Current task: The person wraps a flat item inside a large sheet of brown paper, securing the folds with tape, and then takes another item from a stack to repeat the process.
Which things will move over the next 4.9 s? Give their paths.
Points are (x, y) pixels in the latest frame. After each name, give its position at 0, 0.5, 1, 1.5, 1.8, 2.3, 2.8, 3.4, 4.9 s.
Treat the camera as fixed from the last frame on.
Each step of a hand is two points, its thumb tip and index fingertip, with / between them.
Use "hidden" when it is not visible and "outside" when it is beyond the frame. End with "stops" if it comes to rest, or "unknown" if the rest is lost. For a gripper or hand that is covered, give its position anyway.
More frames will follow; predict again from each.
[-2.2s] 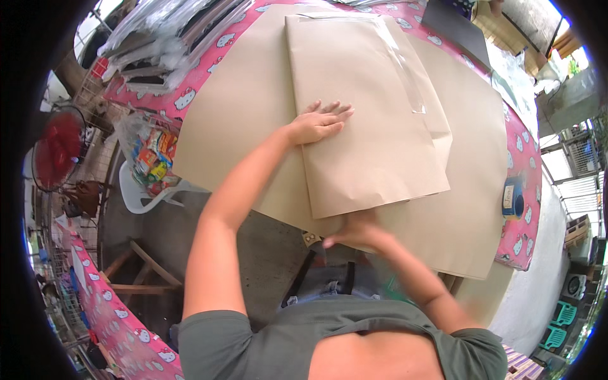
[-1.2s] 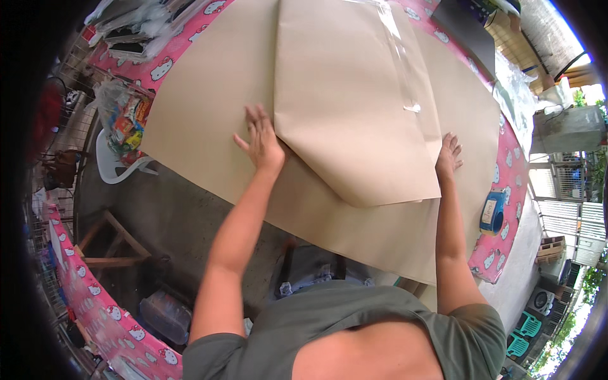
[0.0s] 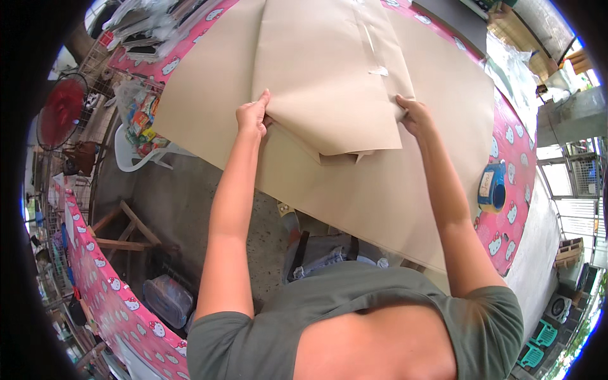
brown paper-wrapped package: (331, 76) (332, 71) (321, 71) (322, 70) (326, 62) (332, 71) (330, 61) (331, 52) (313, 51)
left hand: (265, 91)/(269, 99) (298, 108)/(295, 119) (304, 100)/(303, 74) (286, 116)/(301, 81) (287, 119)/(301, 82) (331, 111)/(346, 73) (329, 108)/(344, 72) (333, 109)/(340, 63) (306, 88)/(263, 69)
right hand: (399, 94)/(396, 97) (384, 117)/(384, 123) (356, 111)/(360, 75) (311, 111)/(309, 72) (342, 112)/(335, 76) (385, 114)/(383, 81) (395, 114)/(397, 82) (391, 118)/(391, 96) (326, 74)/(348, 40)

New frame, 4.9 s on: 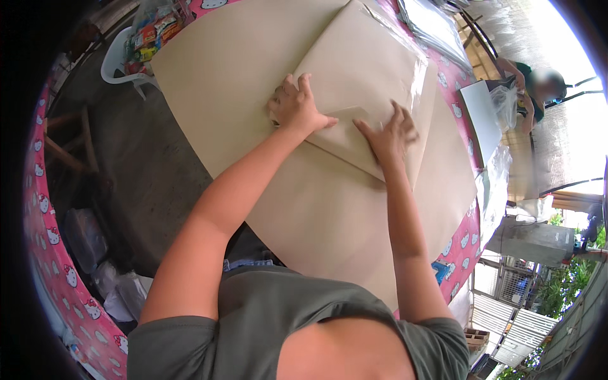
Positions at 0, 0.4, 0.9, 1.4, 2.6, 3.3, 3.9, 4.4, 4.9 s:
brown paper-wrapped package: (361, 90) (368, 95) (343, 93) (335, 87) (299, 74) (346, 80) (376, 73) (506, 29) (527, 129)
blue tape dispenser: (442, 272) (442, 272) (442, 272) (440, 274) (383, 148) (436, 313) (421, 312) stops
left hand: (331, 120)/(304, 74) (328, 117)/(302, 73) (272, 65)/(264, 25) (281, 65)/(244, 29) (317, 61)/(322, 34) (301, 39)/(292, 22) (274, 23)/(274, 28) unknown
right hand: (357, 119)/(397, 100) (436, 136)/(432, 134) (414, 215)/(420, 214) (431, 272)/(449, 267) (407, 149)/(387, 137) (427, 305)/(445, 308) (367, 177)/(379, 177) (540, 132)/(540, 128) (538, 212)/(516, 197)

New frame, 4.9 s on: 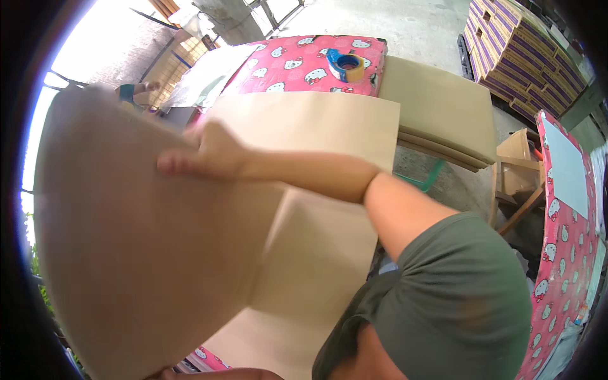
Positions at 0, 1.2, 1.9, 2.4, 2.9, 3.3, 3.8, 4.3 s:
brown paper-wrapped package: (147, 237) (431, 104) (426, 100) (426, 84) stops
large brown paper sheet: (318, 218) (318, 218) (318, 218) (311, 158) (273, 261) (263, 278) (246, 318) (246, 318)
left hand: (127, 346)/(117, 328) (415, 125)/(405, 147) (397, 120)/(389, 135) (356, 283)/(349, 275) (319, 341)/(317, 334) (330, 351)/(342, 355) outside outside
right hand: (163, 169)/(177, 155) (433, 66)/(437, 72) (411, 58)/(415, 58) (359, 106)/(361, 106) (368, 105)/(364, 103) (359, 90)/(354, 80) (253, 308)/(244, 301) (266, 376)/(262, 372)

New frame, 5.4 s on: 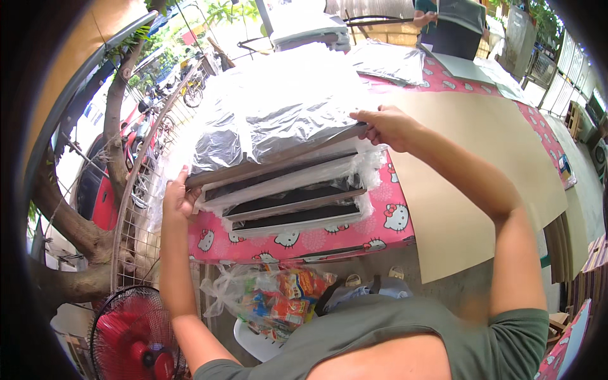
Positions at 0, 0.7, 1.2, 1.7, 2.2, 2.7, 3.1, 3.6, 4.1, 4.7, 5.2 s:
large brown paper sheet: (470, 185) (470, 185) (470, 185) (470, 185) (470, 185) (470, 185) (470, 185) (470, 185) (470, 185) (470, 185) (447, 197)
plastic-wrapped black boards: (275, 109) (317, 151) (331, 174) (323, 180) (452, 223) (536, 133) (491, 109) (486, 128) (496, 152) (487, 169) (483, 166)
left hand: (184, 166)/(188, 170) (207, 231)/(236, 221) (255, 223)/(266, 225) (234, 166)/(247, 174) (442, 284)/(420, 251) (547, 181)/(513, 155) (489, 155)/(472, 137) (501, 156)/(481, 143) (501, 155)/(485, 154) (484, 164)/(468, 169) (384, 283)/(371, 289)
right hand: (351, 113)/(361, 124) (432, 94)/(406, 117) (404, 102)/(394, 115) (386, 131)/(381, 144) (519, 244)/(514, 227) (590, 209)/(589, 191) (560, 167)/(554, 150) (551, 168)/(545, 157) (540, 159)/(535, 162) (525, 164)/(523, 172) (562, 192)/(562, 196)

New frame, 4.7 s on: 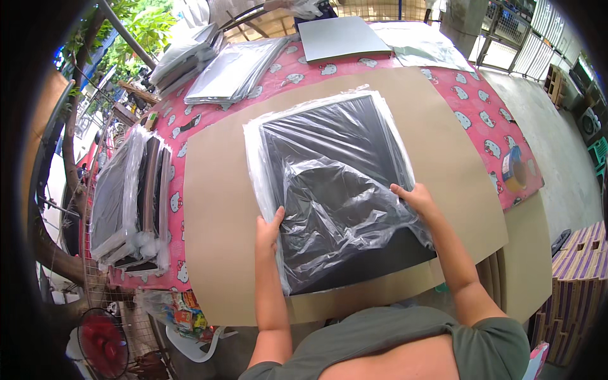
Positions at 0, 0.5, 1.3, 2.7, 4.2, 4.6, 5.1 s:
large brown paper sheet: (437, 157) (248, 241) (245, 259) (260, 253) (316, 357) (290, 333) (282, 330)
plastic-wrapped black boards: (337, 190) (332, 187) (332, 187) (332, 187) (332, 187) (291, 185) (287, 184)
left hand: (282, 207)/(272, 210) (207, 312)/(207, 313) (194, 313)/(197, 318) (296, 334)/(293, 334) outside (346, 238)/(341, 238) (347, 238)/(346, 243)
right hand: (392, 187)/(400, 194) (507, 205)/(510, 209) (512, 204)/(517, 201) (397, 247)/(386, 230) (408, 260)/(396, 249) (436, 235)/(420, 228) (444, 225)/(430, 220)

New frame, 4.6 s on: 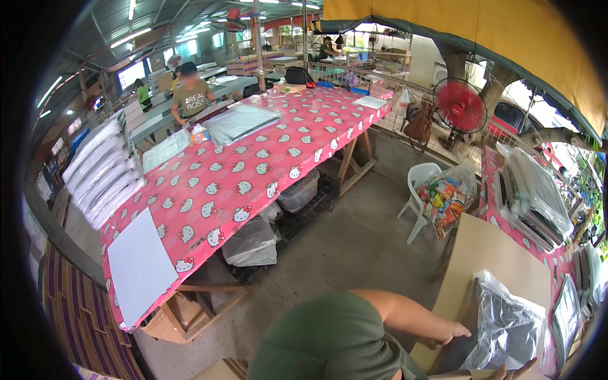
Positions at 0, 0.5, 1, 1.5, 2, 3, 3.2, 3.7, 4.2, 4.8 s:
large brown paper sheet: (489, 266) (494, 264) (495, 264) (489, 261) (484, 262) (497, 259) (487, 264) (489, 261) (489, 248) (489, 248)
left hand: (473, 338)/(460, 339) (455, 343)/(446, 342) (455, 342)/(447, 345) (460, 345)/(452, 348) (451, 309)/(452, 304) (468, 246)/(461, 231) (467, 240)/(461, 223) (466, 226)/(465, 220) (470, 210)/(471, 208) (481, 218)/(478, 219)
right hand: (508, 360)/(502, 361) (505, 369)/(502, 368) (504, 373)/(504, 370) (499, 378)/(498, 374) (499, 368)/(499, 366) (479, 318)/(479, 326) (462, 331)/(464, 335) (469, 341)/(472, 345) (462, 347)/(463, 355) (465, 344)/(467, 348)

